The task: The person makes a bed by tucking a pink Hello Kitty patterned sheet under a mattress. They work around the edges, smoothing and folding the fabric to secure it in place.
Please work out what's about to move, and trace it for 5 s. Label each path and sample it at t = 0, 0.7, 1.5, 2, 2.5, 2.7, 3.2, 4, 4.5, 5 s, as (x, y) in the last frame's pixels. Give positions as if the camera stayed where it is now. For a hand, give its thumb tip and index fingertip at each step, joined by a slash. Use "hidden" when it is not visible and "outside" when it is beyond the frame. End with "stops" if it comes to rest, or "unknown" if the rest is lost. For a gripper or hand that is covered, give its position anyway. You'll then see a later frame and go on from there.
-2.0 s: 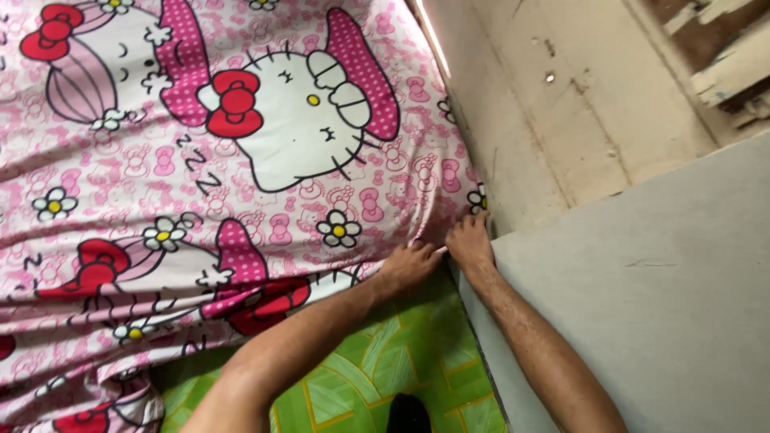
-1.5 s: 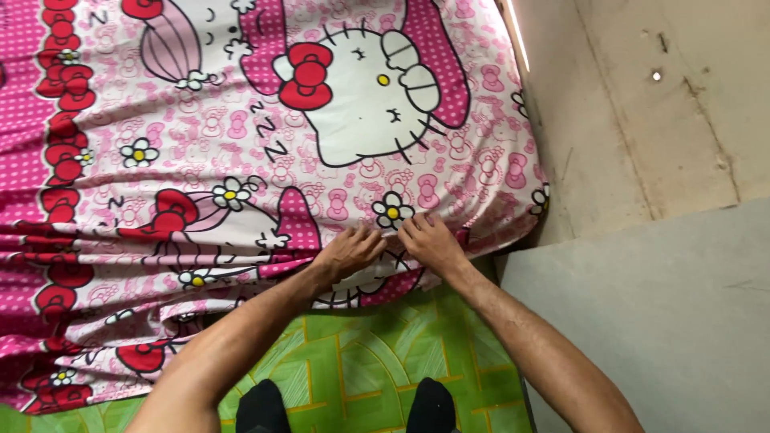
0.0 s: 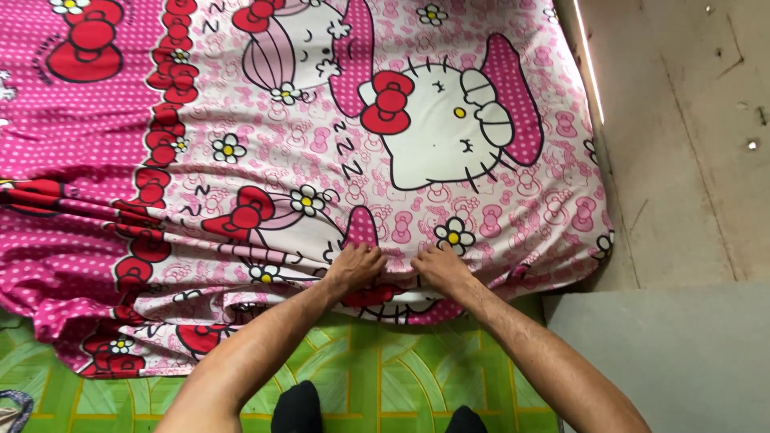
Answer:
pink Hello Kitty bed sheet: (277, 168) (268, 170) (321, 172) (349, 168) (349, 174) (349, 175) (352, 172) (361, 180) (364, 184) (354, 178)
left hand: (378, 271)/(379, 261) (356, 271)/(358, 264) (433, 276)/(441, 273) (471, 261)/(472, 262) (467, 272)/(467, 271) (468, 272)/(469, 270) (454, 283)/(455, 278) (456, 259)/(454, 240) (458, 257)/(450, 249) (445, 275)/(453, 257)
right hand: (420, 270)/(415, 264) (419, 277)/(418, 269) (477, 277)/(478, 276) (511, 246)/(512, 247) (508, 248)/(511, 250) (494, 260)/(494, 259) (467, 289)/(468, 294) (454, 255)/(454, 249) (453, 254)/(456, 253) (437, 259)/(446, 252)

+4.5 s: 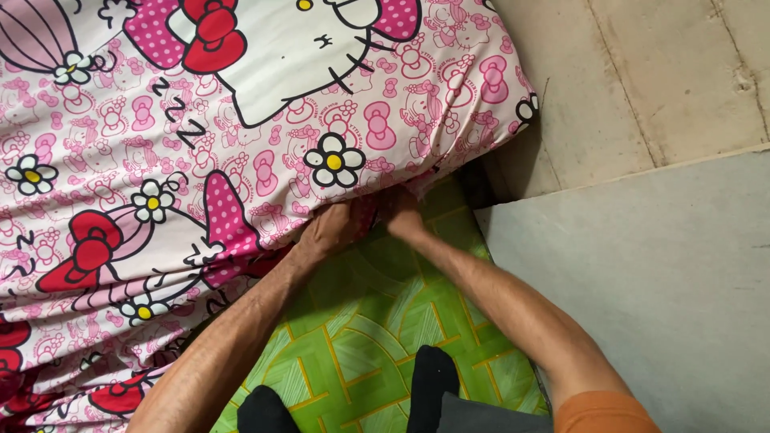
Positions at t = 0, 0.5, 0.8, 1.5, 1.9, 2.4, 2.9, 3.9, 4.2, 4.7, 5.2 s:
pink Hello Kitty bed sheet: (211, 150) (206, 147) (201, 154) (179, 155) (94, 189) (63, 202) (47, 204) (24, 206) (68, 191) (84, 187) (128, 191)
left hand: (365, 196)/(357, 189) (367, 221)/(370, 196) (365, 231)/(364, 211) (364, 258)/(367, 251) (239, 279)/(231, 243) (176, 279)/(183, 273) (176, 291)/(164, 292) (209, 297)/(212, 301) (217, 299)/(212, 295) (208, 294)/(205, 289) (255, 273)/(250, 288)
right hand: (377, 190)/(380, 187) (367, 202)/(378, 189) (386, 206)/(399, 196) (421, 124)/(438, 167) (352, 195)/(366, 216) (240, 257)/(238, 256) (245, 263)/(242, 261) (252, 292)/(267, 265) (284, 281)/(274, 267) (255, 277)/(287, 262) (263, 263)/(284, 264)

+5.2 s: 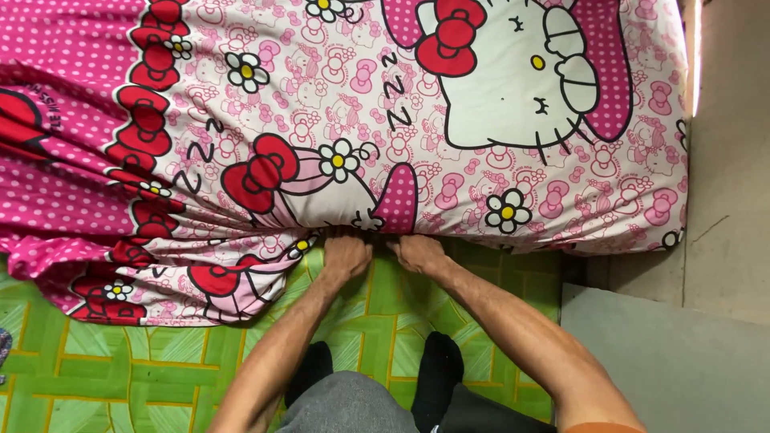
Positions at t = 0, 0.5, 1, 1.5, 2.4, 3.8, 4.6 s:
pink Hello Kitty bed sheet: (313, 132) (316, 132) (343, 136) (372, 145) (371, 150) (256, 59) (214, 51)
left hand: (371, 249)/(355, 257) (380, 263)/(373, 254) (391, 261)/(388, 260) (462, 261)/(447, 263) (425, 196)/(433, 195) (270, 221)/(266, 219) (223, 215)/(227, 220)
right hand: (391, 248)/(402, 255) (402, 254)/(410, 262) (445, 265)/(444, 256) (499, 233)/(489, 230) (512, 193)/(482, 201) (250, 215)/(251, 199) (300, 230)/(292, 216)

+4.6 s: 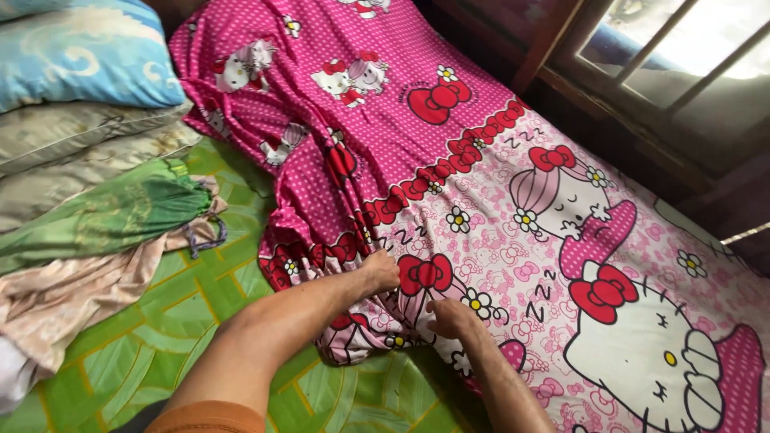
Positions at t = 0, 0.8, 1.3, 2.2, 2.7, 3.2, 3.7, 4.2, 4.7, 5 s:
pink Hello Kitty bed sheet: (469, 204) (421, 190) (427, 197) (474, 209) (479, 214) (446, 209) (430, 186) (430, 180) (433, 185) (429, 191)
left hand: (388, 278)/(385, 282) (382, 281)/(387, 283) (364, 270)/(369, 271) (354, 250)/(360, 250) (347, 250)/(347, 255) (382, 240)/(384, 238) (378, 245)/(391, 245) (388, 237)/(395, 235) (387, 244)/(397, 240) (370, 236)/(376, 238)
right hand: (429, 325)/(428, 312) (434, 344)/(437, 332) (423, 303)/(426, 296) (393, 230)/(397, 225) (393, 249)/(392, 245) (419, 257)/(417, 254) (411, 268)/(412, 263) (402, 281)/(405, 272) (389, 274)/(395, 270) (390, 273)/(390, 272)

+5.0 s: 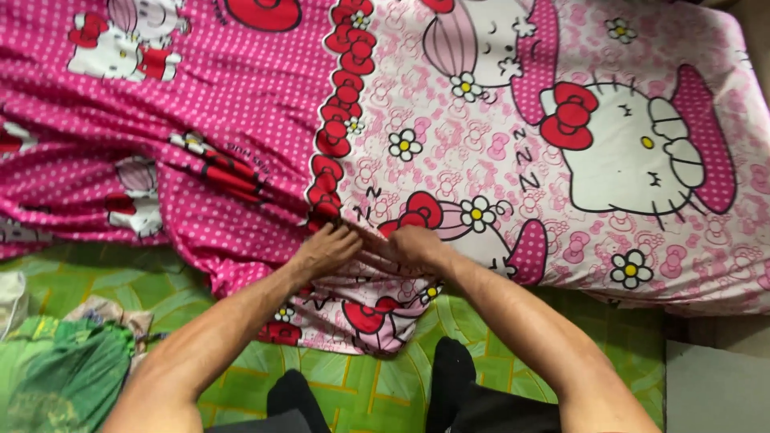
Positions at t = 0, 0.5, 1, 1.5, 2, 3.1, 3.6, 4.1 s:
pink Hello Kitty bed sheet: (373, 150) (371, 163) (368, 170) (367, 175) (370, 177) (376, 183) (374, 175) (384, 171)
left hand: (353, 247)/(359, 244) (355, 241)/(362, 239) (329, 266)/(340, 266) (338, 290)/(327, 265) (353, 271)/(336, 266) (343, 213)/(339, 224) (344, 210)/(354, 219) (348, 210)/(355, 224)
right hand: (399, 266)/(395, 261) (394, 255)/(394, 253) (395, 255)/(397, 253) (379, 284)/(376, 283) (406, 245)/(389, 265) (427, 248)/(396, 272) (419, 244)/(394, 260) (453, 227)/(413, 230)

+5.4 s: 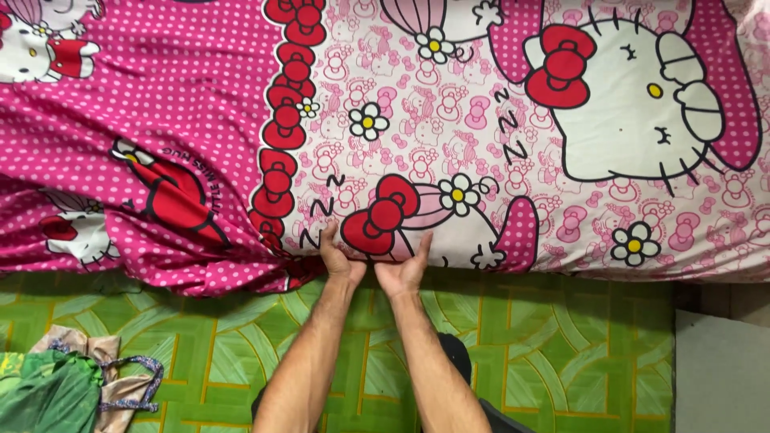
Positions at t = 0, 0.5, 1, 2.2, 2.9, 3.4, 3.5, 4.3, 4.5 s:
pink Hello Kitty bed sheet: (361, 138) (353, 125) (356, 132) (368, 102) (320, 79) (269, 79) (262, 80) (232, 116) (199, 125)
left hand: (336, 215)/(348, 211) (344, 226)/(348, 261) (371, 220)/(361, 211) (389, 220)/(397, 194) (292, 253)/(292, 237) (177, 279)/(184, 278) (166, 280)/(178, 284) (151, 218)/(155, 220) (136, 206)/(142, 200)
right hand: (434, 221)/(397, 213) (417, 233)/(409, 257) (417, 238)/(474, 246) (401, 198)/(412, 171) (297, 229)/(298, 210) (216, 263)/(215, 249) (214, 264)/(214, 250) (181, 256)/(180, 242) (156, 243)/(160, 211)

